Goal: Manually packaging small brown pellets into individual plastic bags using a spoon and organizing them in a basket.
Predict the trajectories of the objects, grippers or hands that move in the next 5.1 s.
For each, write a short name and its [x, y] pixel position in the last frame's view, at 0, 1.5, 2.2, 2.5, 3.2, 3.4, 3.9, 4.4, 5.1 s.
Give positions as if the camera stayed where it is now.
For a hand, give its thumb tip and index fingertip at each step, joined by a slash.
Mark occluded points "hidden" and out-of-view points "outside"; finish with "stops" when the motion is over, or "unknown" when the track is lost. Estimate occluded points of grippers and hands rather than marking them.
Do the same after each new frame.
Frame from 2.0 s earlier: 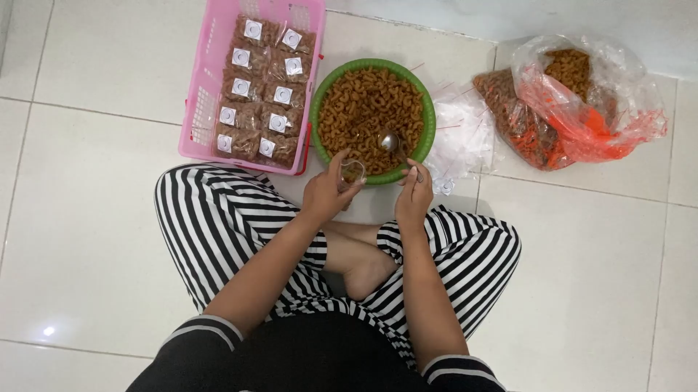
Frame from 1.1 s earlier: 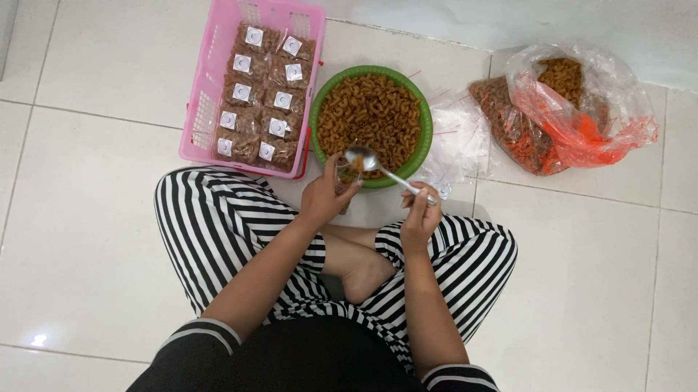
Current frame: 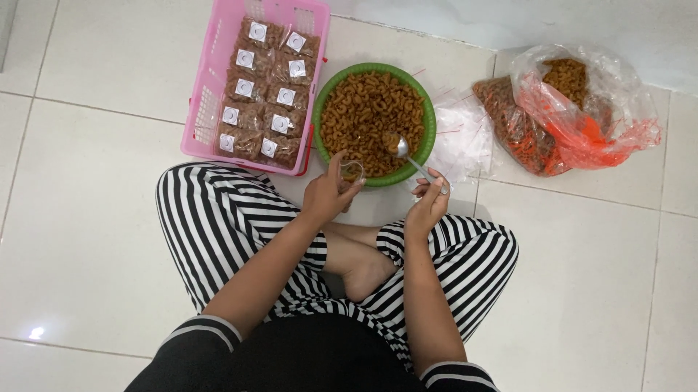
metal spoon: [414, 163] [409, 165] [395, 157] [392, 160] [389, 155] stops
small clear zip bag of pellets: [350, 174] [350, 175] [338, 174] [340, 178] [365, 197] [362, 195] [355, 204] stops
left hand: [363, 185]/[345, 152] [363, 184]/[345, 153] [355, 175]/[338, 148] [355, 178]/[332, 142] [366, 189]/[368, 174] [362, 184]/[362, 177] [359, 188]/[355, 185] [357, 183]/[357, 172] [364, 184]/[360, 174]
right hand: [441, 181]/[429, 173] [444, 186]/[430, 178] [412, 175]/[408, 169] [392, 184]/[406, 172] [379, 179]/[370, 176] [374, 182]/[370, 177] [357, 194]/[354, 181] [375, 179]/[368, 174] [373, 180]/[361, 172]

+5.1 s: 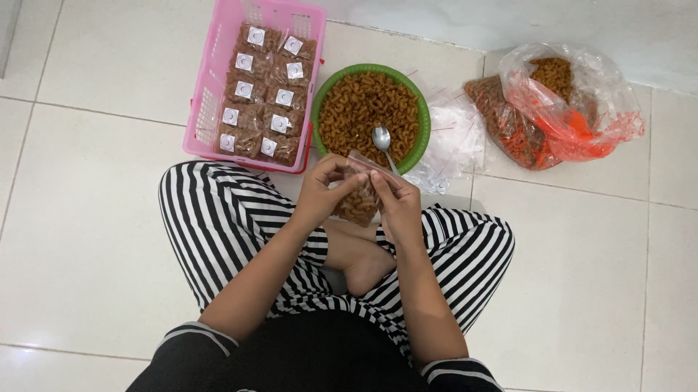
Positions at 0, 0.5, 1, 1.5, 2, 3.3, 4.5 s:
metal spoon: [387, 154] [387, 154] [387, 154] [387, 154] [398, 155] [408, 164] [408, 158]
small clear zip bag of pellets: [359, 194] [362, 187] [351, 178] [357, 173] [353, 175] stops
left hand: [366, 176]/[361, 167] [367, 182]/[352, 147] [365, 196]/[355, 158] [369, 186]/[358, 172] [372, 179]/[355, 172] [366, 176]/[348, 158] [366, 172]/[347, 152]
right hand: [374, 170]/[362, 164] [367, 170]/[364, 163] [358, 172]/[363, 161] [379, 159]/[377, 156] [413, 168]/[419, 166] [447, 175]/[428, 171] [435, 170]/[422, 164]

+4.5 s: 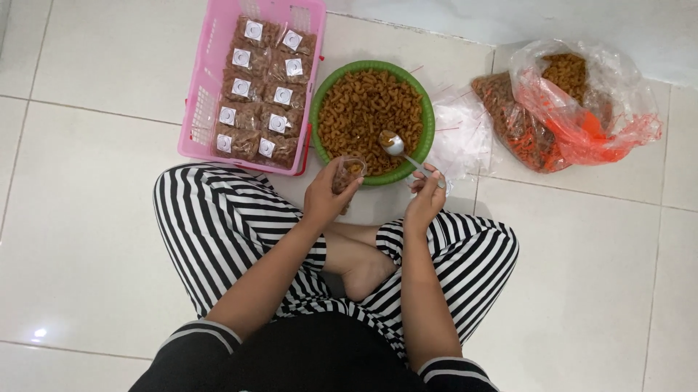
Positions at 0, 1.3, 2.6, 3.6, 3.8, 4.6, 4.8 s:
metal spoon: [410, 160] [383, 156] stops
small clear zip bag of pellets: [348, 179] [342, 181] [350, 207] [350, 200] [351, 203] [355, 199] [355, 198]
left hand: [365, 177]/[346, 155] [355, 205]/[333, 149] [357, 184]/[358, 179] [356, 181]/[354, 184] [359, 183]/[354, 186] [352, 172]/[353, 176] [352, 172]/[352, 172]
right hand: [438, 174]/[424, 167] [377, 185]/[388, 159] [360, 188]/[358, 180] [360, 188]/[361, 183] [358, 189]/[358, 182] [376, 175]/[367, 176] [377, 176]/[374, 180]

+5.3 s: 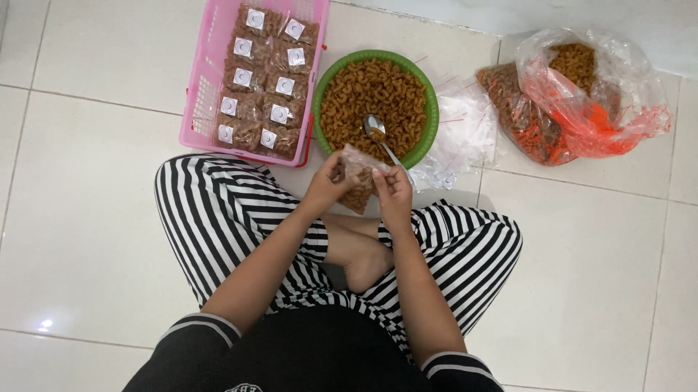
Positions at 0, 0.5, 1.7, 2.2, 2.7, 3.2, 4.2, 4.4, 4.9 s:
metal spoon: [387, 148] [387, 148] [401, 152] [410, 143] [399, 152] [404, 154] [391, 144] stops
small clear zip bag of pellets: [358, 181] [354, 171] [344, 159] [343, 161] [344, 161] [346, 162] [348, 168] [361, 175] [356, 192]
left hand: [363, 176]/[354, 154] [370, 184]/[357, 153] [357, 164]/[342, 151] [360, 164]/[341, 149] [359, 168]/[342, 152] [358, 168]/[343, 154] [361, 179]/[342, 141] [359, 191]/[364, 158] [358, 170]/[361, 169]
right hand: [378, 172]/[384, 180] [358, 178]/[356, 178] [440, 165]/[422, 161] [436, 168]/[422, 156] [423, 162]/[408, 159] [443, 174]/[426, 168] [390, 165]/[399, 153] [358, 182]/[365, 155] [362, 176]/[360, 170]

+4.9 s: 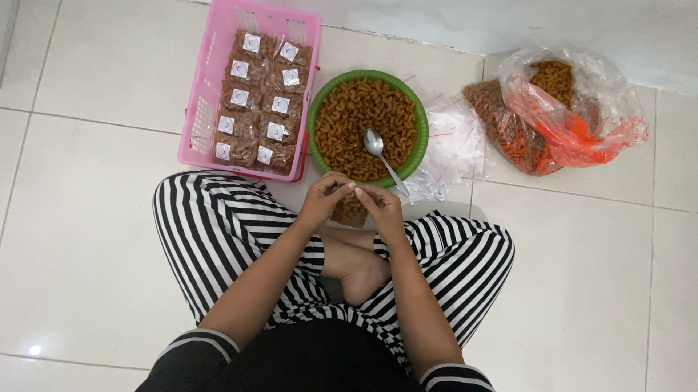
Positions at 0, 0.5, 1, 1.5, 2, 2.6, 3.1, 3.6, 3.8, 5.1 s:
small clear zip bag of pellets: [351, 206] [351, 208] [351, 207] [357, 197] [354, 200] [352, 194] [352, 191] [351, 193] [356, 194] [356, 196]
small white paper label: hidden hidden hidden hidden hidden hidden hidden hidden [472, 191] [362, 180]
left hand: [353, 184]/[356, 183] [355, 186]/[353, 189] [354, 184]/[354, 184] [360, 184]/[359, 177] [358, 181]/[364, 176] [363, 185]/[358, 166] [362, 185]/[351, 160] [359, 188]/[349, 161] [373, 201]/[354, 161] [370, 214]/[361, 164]
right hand: [357, 189]/[355, 184] [361, 191]/[357, 187] [358, 193]/[355, 186] [367, 182]/[365, 175] [360, 182]/[361, 181] [397, 163]/[399, 151] [436, 195]/[449, 185] [450, 198]/[458, 196] [456, 185]/[458, 184] [372, 179]/[365, 180]

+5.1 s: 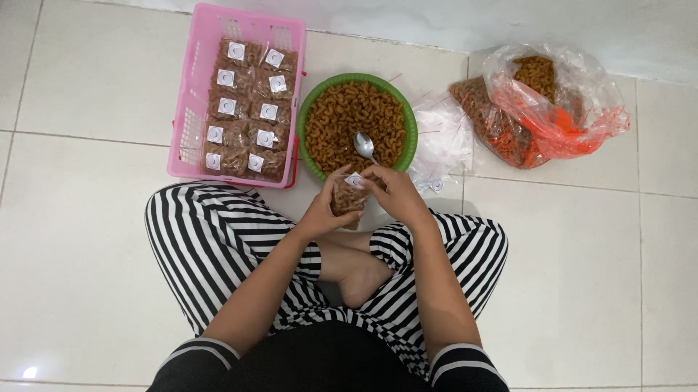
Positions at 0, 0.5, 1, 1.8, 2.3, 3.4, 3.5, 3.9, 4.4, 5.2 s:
small white paper label: [354, 181] [360, 182] [363, 187] [357, 197] [357, 197] [351, 203] [352, 204] [348, 203] [355, 210] [346, 211]
left hand: [364, 214]/[352, 165] [368, 219]/[356, 173] [364, 215]/[361, 180] [365, 218]/[361, 182] [364, 216]/[361, 180] [363, 219]/[359, 181] [363, 219]/[362, 181] [366, 219]/[363, 174] [357, 198]/[354, 180] [348, 190]/[347, 187]
right hand: [364, 179]/[357, 181] [368, 177]/[362, 181] [363, 186]/[363, 182] [360, 192]/[363, 199] [362, 192]/[366, 199] [357, 198]/[361, 198] [359, 197]/[361, 200] [352, 196]/[361, 160] [357, 187]/[352, 182] [351, 196]/[351, 191]

